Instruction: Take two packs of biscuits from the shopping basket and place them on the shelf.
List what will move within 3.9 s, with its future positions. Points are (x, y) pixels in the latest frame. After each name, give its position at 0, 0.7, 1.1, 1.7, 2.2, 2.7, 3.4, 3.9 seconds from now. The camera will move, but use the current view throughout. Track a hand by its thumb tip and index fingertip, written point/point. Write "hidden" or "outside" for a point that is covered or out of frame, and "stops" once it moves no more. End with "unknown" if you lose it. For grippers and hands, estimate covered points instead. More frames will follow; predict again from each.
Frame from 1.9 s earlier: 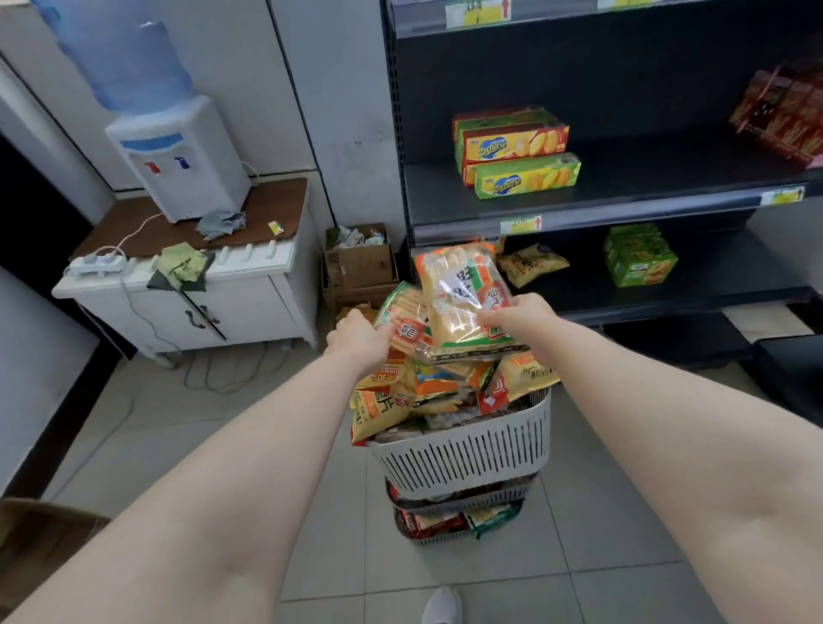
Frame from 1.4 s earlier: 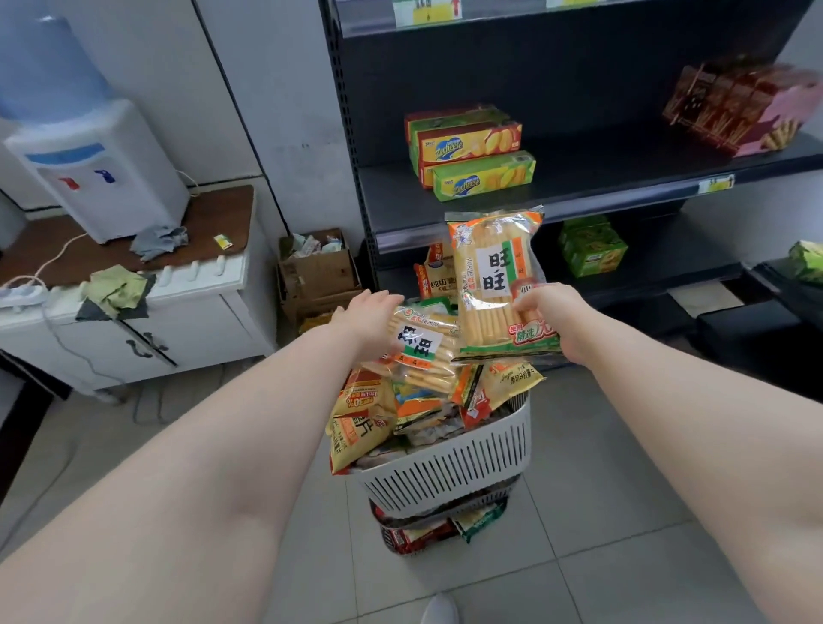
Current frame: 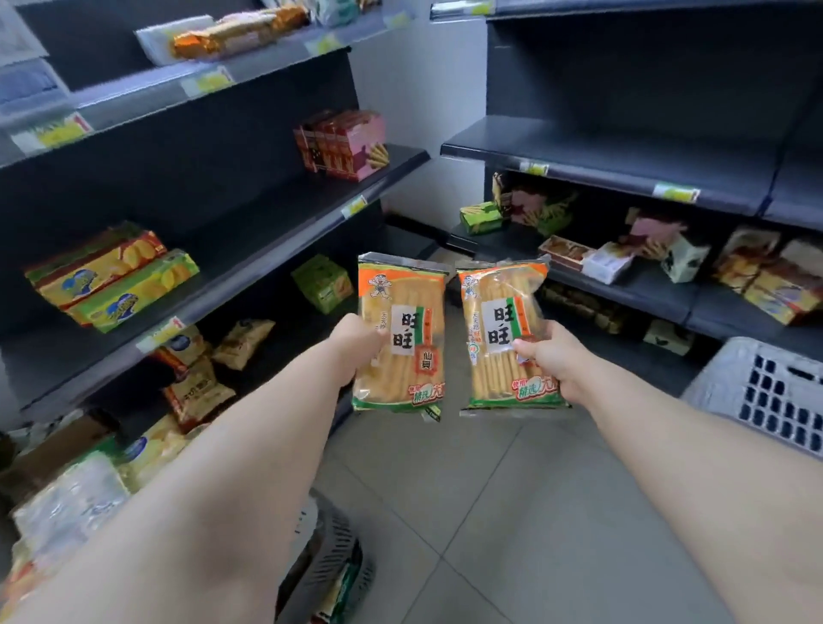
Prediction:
orange and green rice cracker pack: (509, 337) (623, 254) (639, 238) (711, 195) (747, 158) (740, 123) (705, 120) (708, 112)
orange and green rice cracker pack: (400, 337) (528, 212) (563, 185) (646, 144) (693, 115) (718, 79) (685, 100) (723, 63)
left hand: (386, 331)/(383, 336) (517, 226)/(503, 229) (553, 204)/(542, 206) (619, 166)/(615, 171) (667, 140)/(657, 142) (698, 111)/(698, 107) (682, 106)/(677, 112) (651, 120)/(646, 125)
right hand: (508, 345)/(517, 329) (628, 257)/(638, 257) (640, 241)/(648, 245) (711, 201)/(719, 203) (752, 168)/(757, 162) (749, 135)/(757, 128) (719, 126)/(748, 121) (692, 147)/(708, 136)

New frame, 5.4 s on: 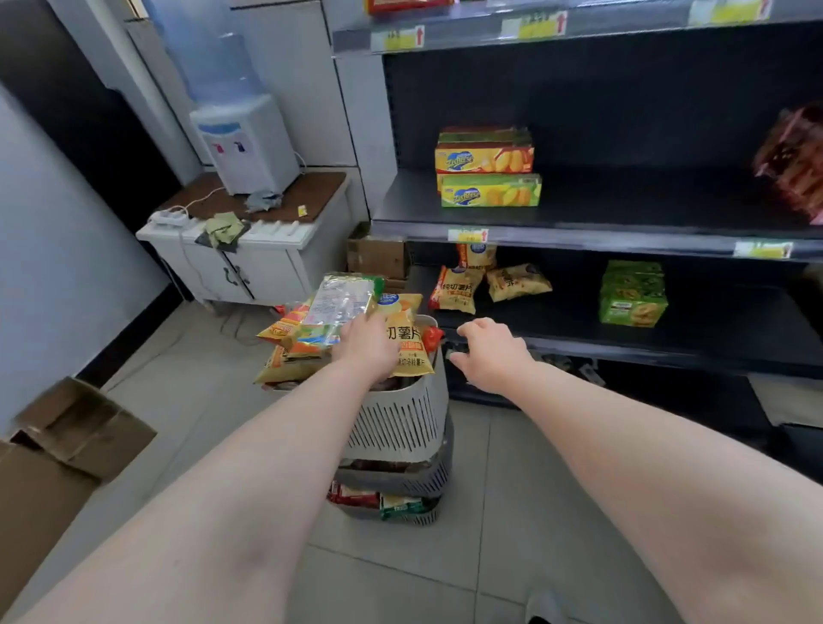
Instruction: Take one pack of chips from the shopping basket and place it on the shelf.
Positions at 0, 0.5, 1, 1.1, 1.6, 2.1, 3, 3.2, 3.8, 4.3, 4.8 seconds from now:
orange and green rice cracker pack: (337, 311) (342, 307) (342, 296) (343, 296) (330, 283) (317, 282) (669, 375) outside outside hidden hidden
yellow and red chip bag: (404, 340) (388, 343) (391, 339) (392, 338) (386, 338) (384, 346) (757, 510) outside outside outside outside
left hand: (398, 341)/(381, 321) (323, 312)/(292, 311) (372, 330)/(318, 305) (371, 334)/(317, 301) (347, 306)/(336, 301) (302, 285)/(308, 283) (658, 339)/(670, 328) outside outside unknown
right hand: (449, 349)/(458, 328) (376, 307)/(382, 295) (387, 306)/(397, 297) (395, 315)/(420, 303) (403, 311)/(402, 313) (373, 345)/(393, 347) (764, 506)/outside outside unknown

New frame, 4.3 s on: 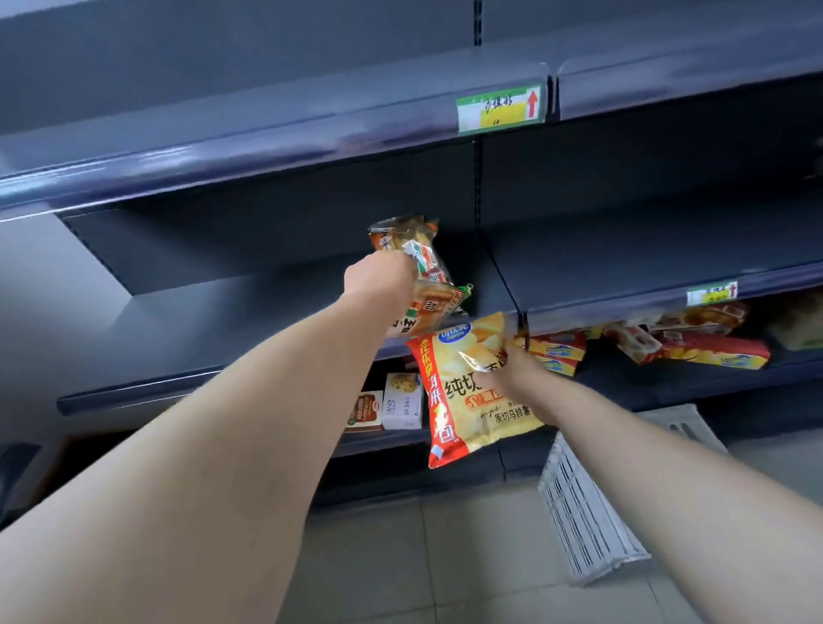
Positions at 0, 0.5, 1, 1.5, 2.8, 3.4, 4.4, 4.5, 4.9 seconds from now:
orange and green rice cracker pack: (422, 306) (414, 278) (419, 266) (418, 267) (458, 269) (458, 269) (458, 269) (458, 269) (441, 272)
yellow and red chip bag: (473, 389) (459, 342) (463, 337) (504, 319) (422, 295) (254, 317) (209, 276) (202, 275) (211, 279)
left hand: (388, 283)/(408, 278) (377, 239)/(397, 233) (382, 261)/(364, 242) (390, 236)/(394, 212) (374, 249)/(384, 274) (216, 312)/(202, 294) (211, 284)/(209, 277) (240, 286)/(239, 276) (389, 278)/(379, 277)
right hand: (471, 375)/(479, 358) (459, 319)/(475, 309) (463, 318)/(479, 311) (510, 301)/(516, 299) (437, 292)/(443, 264) (240, 314)/(268, 291) (257, 281)/(256, 269) (280, 282)/(277, 271) (435, 259)/(439, 238)

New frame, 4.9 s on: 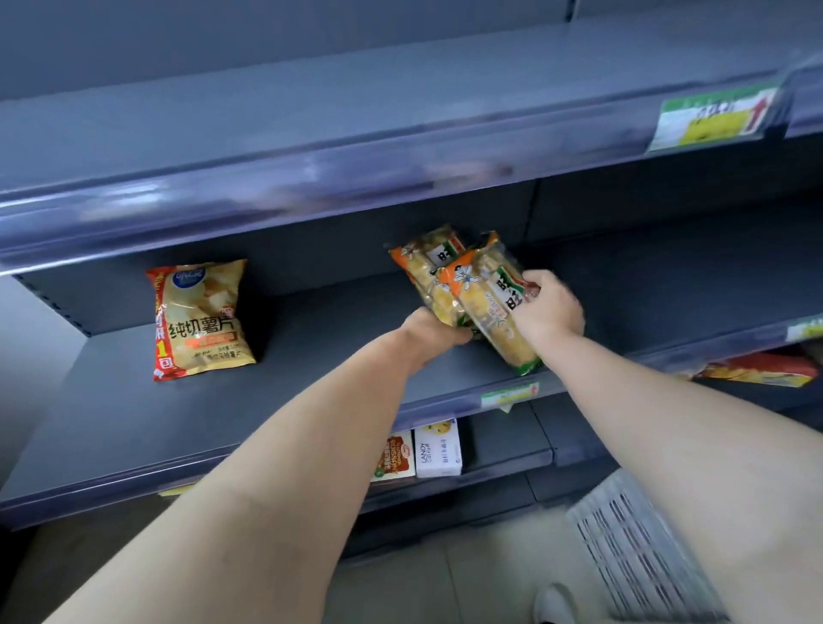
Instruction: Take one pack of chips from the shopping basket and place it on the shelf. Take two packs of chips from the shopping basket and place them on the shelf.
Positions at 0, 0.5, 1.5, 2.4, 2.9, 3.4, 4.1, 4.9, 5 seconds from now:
orange and green rice cracker pack: (499, 304) (487, 301) (458, 303) (456, 271) (463, 274) (460, 270) (460, 270) hidden hidden
left hand: (468, 329)/(452, 327) (472, 253)/(451, 272) (491, 296)/(454, 275) (472, 249)/(436, 257) (482, 278)/(425, 284) (455, 321)/(439, 323) outside unknown
right hand: (525, 303)/(523, 273) (518, 262)/(520, 270) (496, 301)/(482, 266) (487, 243)/(489, 238) (494, 270)/(519, 257) (516, 325)/(525, 312) outside unknown

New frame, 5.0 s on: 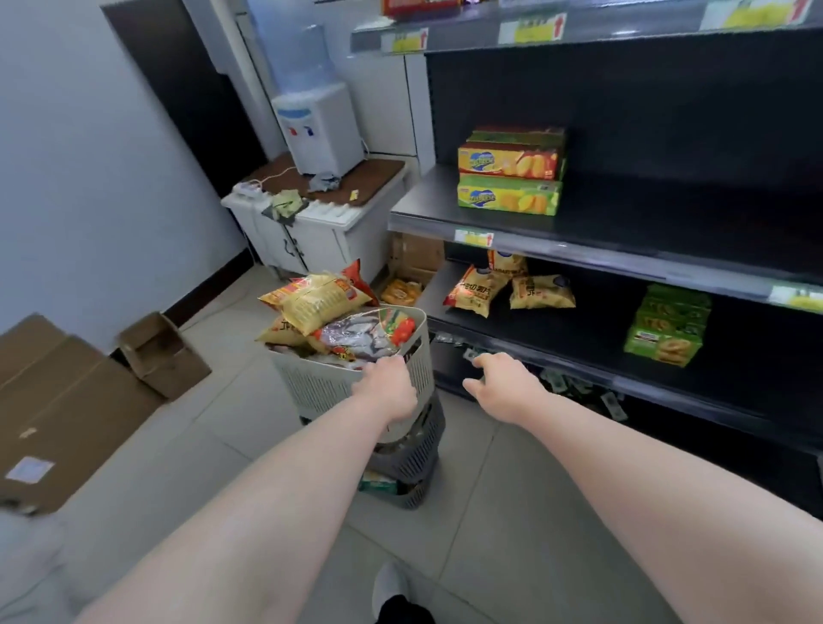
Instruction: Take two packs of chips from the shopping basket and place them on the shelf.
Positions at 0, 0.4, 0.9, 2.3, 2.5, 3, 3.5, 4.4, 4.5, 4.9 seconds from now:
yellow and red chip bag: (283, 333) (283, 333) (283, 333) (301, 321) (308, 327) (300, 334) (279, 334) (419, 407) (463, 442) (724, 536)
yellow and red chip bag: (316, 300) (290, 287) (303, 284) (341, 284) (337, 287) (330, 293) (329, 312) (448, 528) (488, 584) outside
left hand: (410, 386)/(398, 369) (316, 328)/(309, 304) (290, 279)/(268, 273) (305, 293)/(308, 293) (306, 311)/(312, 305) (293, 324)/(307, 308) (272, 339)/(286, 318) (427, 407)/(437, 385) (473, 442)/(482, 416) (755, 542)/(739, 500)
right hand: (464, 375)/(474, 355) (365, 318)/(378, 312) (329, 292)/(337, 283) (339, 296)/(374, 297) (344, 298)/(369, 303) (341, 276)/(392, 286) (333, 315)/(370, 317) (455, 513)/(524, 555) (494, 563)/(574, 620) outside

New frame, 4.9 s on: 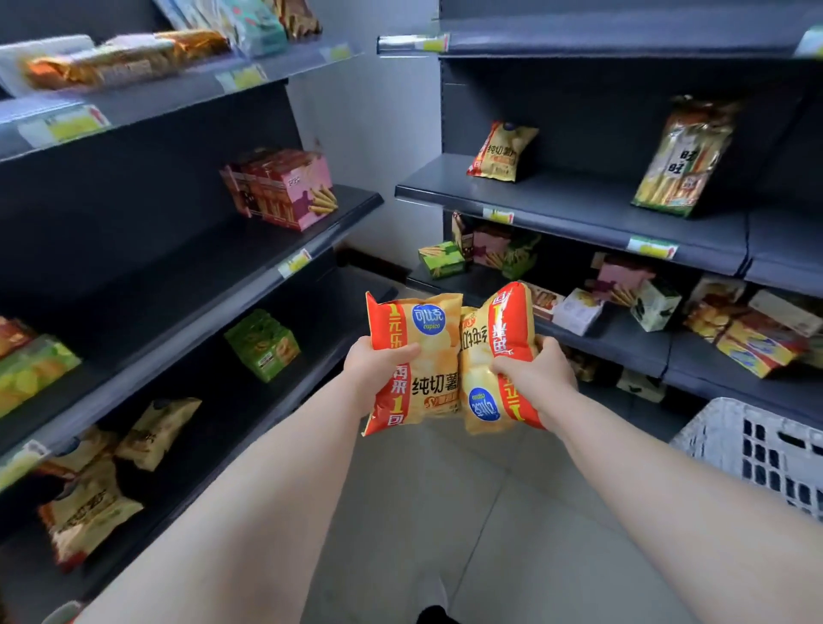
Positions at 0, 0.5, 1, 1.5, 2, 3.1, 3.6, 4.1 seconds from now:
yellow and red chip bag: (417, 360) (438, 230) (474, 169) (489, 155) (496, 156) (489, 144) (489, 145) (496, 158)
yellow and red chip bag: (499, 359) (521, 254) (536, 170) (539, 163) (531, 174) (532, 179) (526, 143) (550, 167)
left hand: (422, 345)/(400, 344) (440, 212)/(421, 218) (475, 151)/(460, 158) (488, 142)/(477, 145) (498, 167)/(479, 140) (510, 188)/(528, 135) (512, 172)/(509, 162) (496, 170)/(475, 163)
right hand: (486, 359)/(527, 341) (511, 252)/(550, 234) (522, 173)/(555, 155) (531, 163)/(558, 145) (527, 163)/(553, 166) (524, 177)/(545, 162) (524, 158)/(568, 100) (535, 172)/(567, 173)

